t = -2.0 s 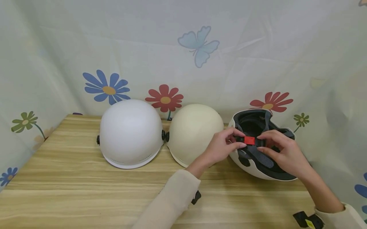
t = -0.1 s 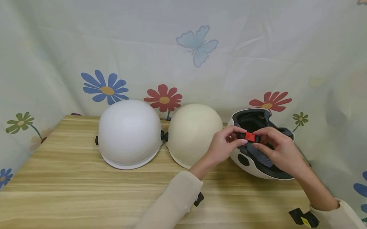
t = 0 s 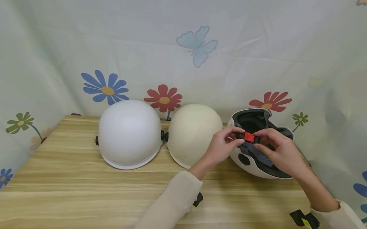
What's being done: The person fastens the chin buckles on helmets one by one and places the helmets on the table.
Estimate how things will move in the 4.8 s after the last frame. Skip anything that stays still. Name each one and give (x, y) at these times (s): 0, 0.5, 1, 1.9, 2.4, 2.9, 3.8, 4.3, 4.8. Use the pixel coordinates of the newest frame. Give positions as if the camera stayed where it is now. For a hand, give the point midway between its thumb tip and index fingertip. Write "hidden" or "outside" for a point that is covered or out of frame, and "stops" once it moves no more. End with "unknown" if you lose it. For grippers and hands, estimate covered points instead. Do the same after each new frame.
left hand: (239, 136) (229, 142) (227, 149) (230, 149) (228, 151) (229, 148) (230, 149) stops
right hand: (250, 141) (257, 150) (249, 162) (246, 153) (247, 152) (268, 135) (278, 136) (280, 136) (284, 134)

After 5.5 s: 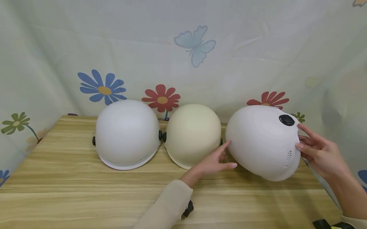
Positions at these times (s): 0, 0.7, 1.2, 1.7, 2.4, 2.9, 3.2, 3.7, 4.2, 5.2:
white helmet: (263, 142) (264, 142) (266, 146) (264, 146) (256, 146) (255, 142) stops
left hand: (228, 150) (228, 147) (231, 148) (232, 153) (231, 155) (233, 155) (234, 155) (234, 155) (230, 157) (197, 157)
right hand: (289, 132) (292, 139) (294, 147) (287, 151) (276, 155) (273, 153) (273, 152) (272, 150) (272, 150) (251, 152)

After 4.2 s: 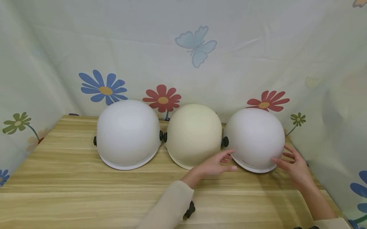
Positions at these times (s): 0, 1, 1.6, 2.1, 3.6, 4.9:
left hand: (231, 157) (198, 157) (170, 146) (169, 145) (170, 143) (170, 140)
right hand: (272, 150) (251, 152) (247, 153) (239, 157) (216, 151) (218, 147)

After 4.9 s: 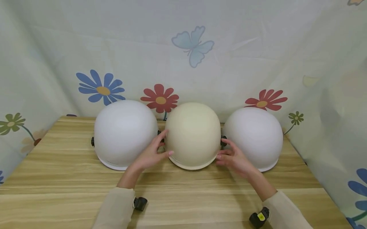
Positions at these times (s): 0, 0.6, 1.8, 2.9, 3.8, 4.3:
left hand: (168, 139) (166, 137) (169, 136) (171, 134) (173, 130) (175, 132)
right hand: (216, 147) (217, 139) (219, 135) (217, 130) (208, 124) (204, 129)

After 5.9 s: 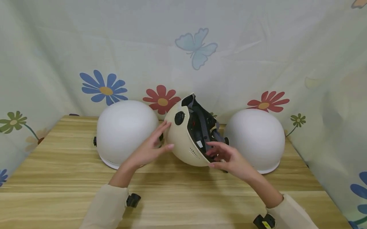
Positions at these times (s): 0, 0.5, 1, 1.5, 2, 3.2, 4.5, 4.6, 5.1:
left hand: (169, 133) (166, 130) (166, 130) (161, 132) stops
right hand: (203, 153) (201, 158) (197, 162) (208, 153) (230, 134) (224, 148) (211, 134) stops

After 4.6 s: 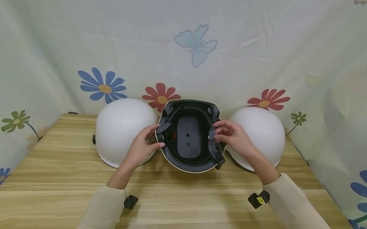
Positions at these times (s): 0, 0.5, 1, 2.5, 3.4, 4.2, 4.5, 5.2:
left hand: (159, 134) (159, 133) (159, 133) (159, 134) (161, 135) (161, 127) (173, 122) (171, 128)
right hand: (210, 131) (209, 133) (221, 138) (225, 137) (208, 146) stops

